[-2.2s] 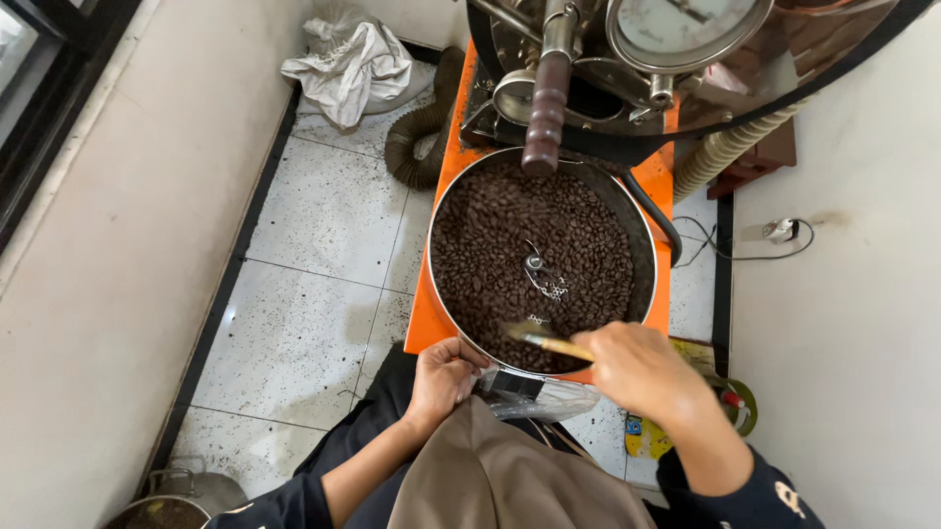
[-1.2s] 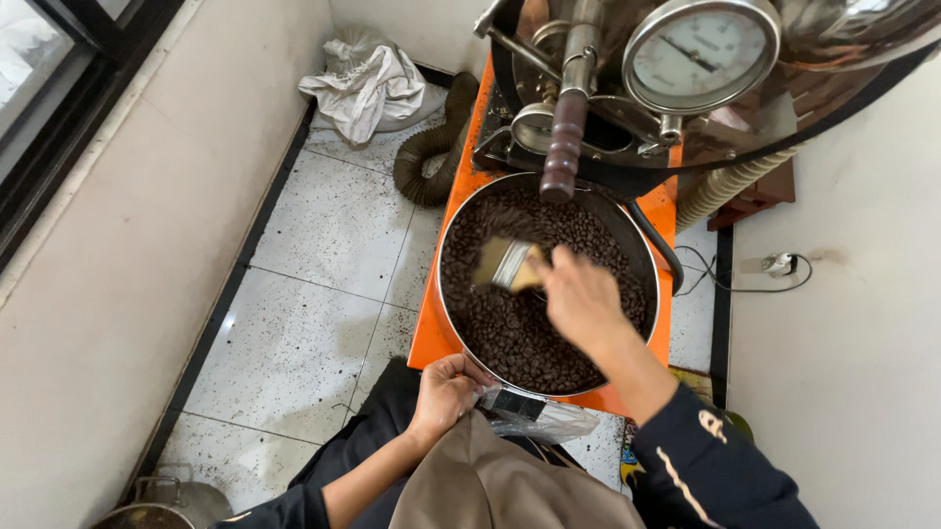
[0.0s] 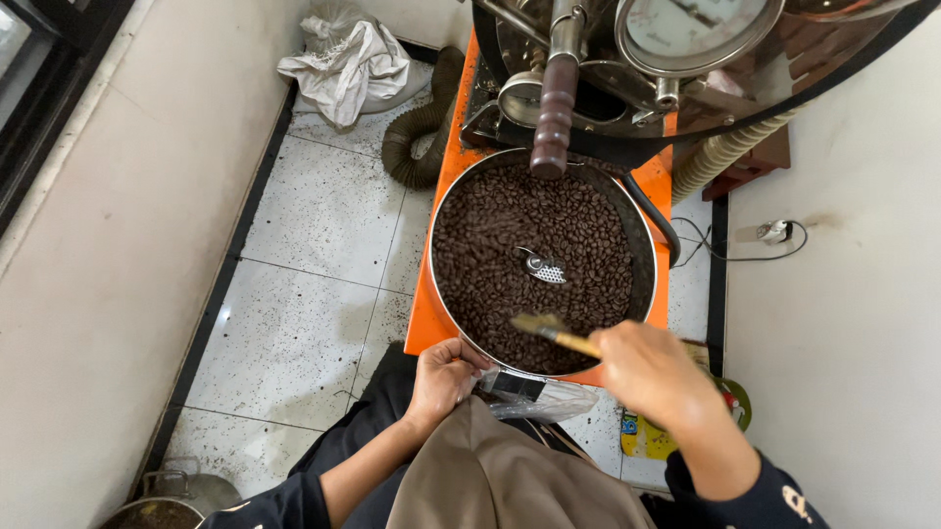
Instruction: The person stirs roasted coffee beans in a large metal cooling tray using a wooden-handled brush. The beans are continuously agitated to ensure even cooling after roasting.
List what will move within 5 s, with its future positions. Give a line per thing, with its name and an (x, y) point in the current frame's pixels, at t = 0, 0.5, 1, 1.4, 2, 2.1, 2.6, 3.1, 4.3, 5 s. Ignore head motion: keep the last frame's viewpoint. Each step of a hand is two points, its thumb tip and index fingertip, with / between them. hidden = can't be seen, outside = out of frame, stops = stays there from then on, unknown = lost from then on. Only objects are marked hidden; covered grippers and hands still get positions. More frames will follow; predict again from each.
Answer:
wooden-handled brush: (559, 336) (505, 296) (582, 218) (609, 280) (552, 345) (545, 342) (541, 329) (550, 341) (567, 330) (549, 349)
right hand: (618, 354)/(602, 357) (566, 309)/(529, 280) (628, 240)/(615, 228) (658, 302)/(648, 305) (600, 356)/(582, 351) (603, 354)/(580, 349) (606, 340)/(578, 335) (631, 352)/(575, 336) (618, 351)/(600, 341) (629, 359)/(587, 348)

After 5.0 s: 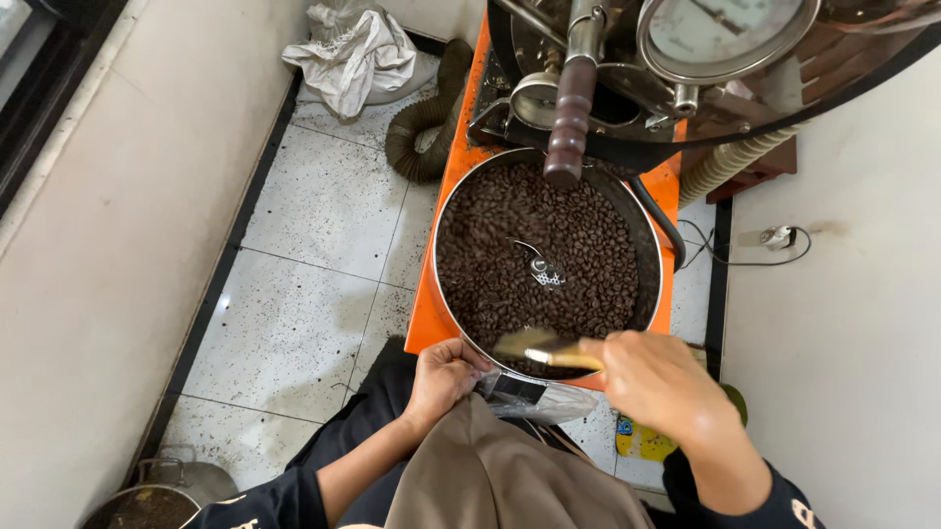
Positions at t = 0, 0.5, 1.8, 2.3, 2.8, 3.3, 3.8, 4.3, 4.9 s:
wooden-handled brush: (550, 353) (542, 345) (561, 340) (539, 345) (509, 306) (580, 211) (603, 298) (555, 348) (551, 352)
right hand: (631, 366)/(589, 353) (617, 360)/(549, 347) (621, 362)/(592, 349) (599, 361)/(571, 346) (583, 314)/(528, 292) (627, 246)/(601, 216) (663, 325)/(636, 321) (602, 365)/(583, 354) (607, 359)/(576, 340)

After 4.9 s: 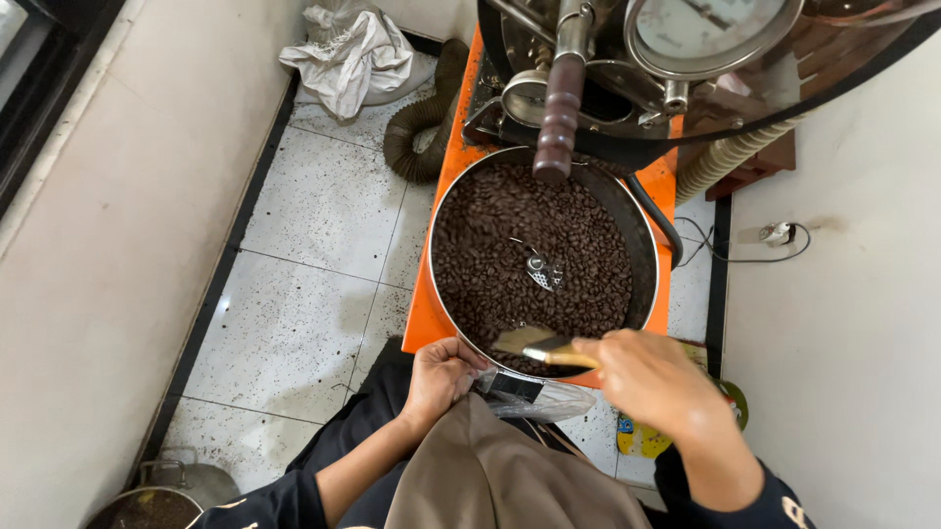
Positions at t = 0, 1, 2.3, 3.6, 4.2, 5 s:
wooden-handled brush: (545, 350) (489, 284) (546, 345) (542, 352) (527, 312) (609, 269)
right hand: (600, 356)/(570, 337) (547, 313)/(520, 289) (613, 371)/(580, 346) (601, 350)/(580, 347) (611, 327)/(556, 306) (656, 306)/(647, 291)

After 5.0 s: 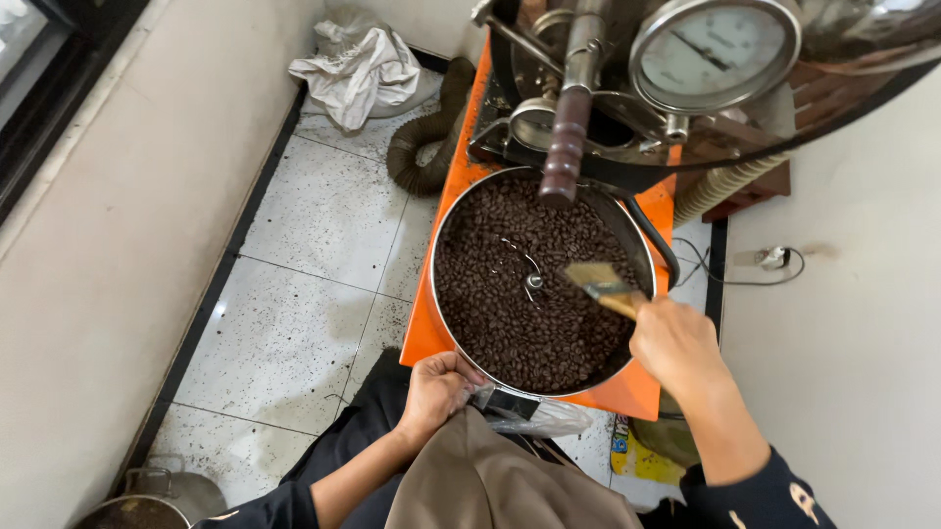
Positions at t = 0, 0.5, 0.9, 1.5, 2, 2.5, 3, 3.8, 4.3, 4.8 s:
wooden-handled brush: (609, 289) (536, 366) (537, 360) (533, 345) (539, 229) (597, 320) (548, 342) (516, 353) (492, 277) (603, 268)
right hand: (654, 327)/(646, 312) (609, 391)/(575, 380) (600, 383)/(577, 373) (610, 360)/(560, 347) (587, 268)/(559, 232) (648, 359)/(627, 329) (608, 370)/(586, 358) (588, 369)/(532, 354) (557, 292)/(512, 270) (642, 306)/(626, 277)

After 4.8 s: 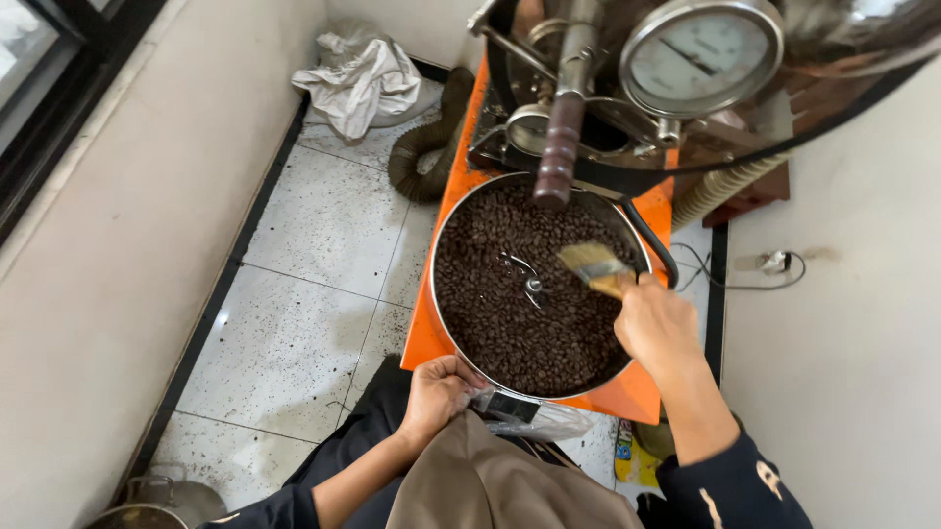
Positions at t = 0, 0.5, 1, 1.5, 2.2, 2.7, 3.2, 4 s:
wooden-handled brush: (600, 270) (549, 363) (536, 366) (528, 355) (547, 353) (504, 298) (561, 348) (544, 242)
right hand: (638, 308)/(622, 279) (610, 394)/(586, 377) (590, 382)/(574, 380) (578, 366)/(585, 377) (599, 366)/(591, 368) (558, 331)/(531, 313) (628, 359)/(582, 337) (606, 273)/(587, 261)

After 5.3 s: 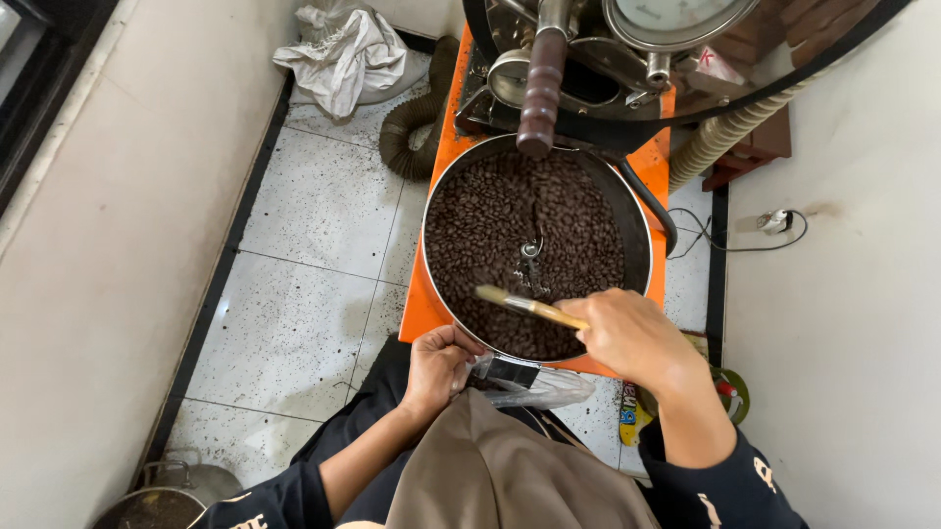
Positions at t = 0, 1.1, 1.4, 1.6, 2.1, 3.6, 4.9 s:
wooden-handled brush: (531, 306) (485, 258) (539, 195) (596, 225) (568, 321) (551, 321) (546, 322)
right hand: (583, 331)/(562, 320) (560, 273)/(509, 249) (591, 231)/(560, 206) (635, 251)/(619, 233) (635, 350)/(604, 332) (629, 334)/(573, 308) (610, 344)/(585, 337)

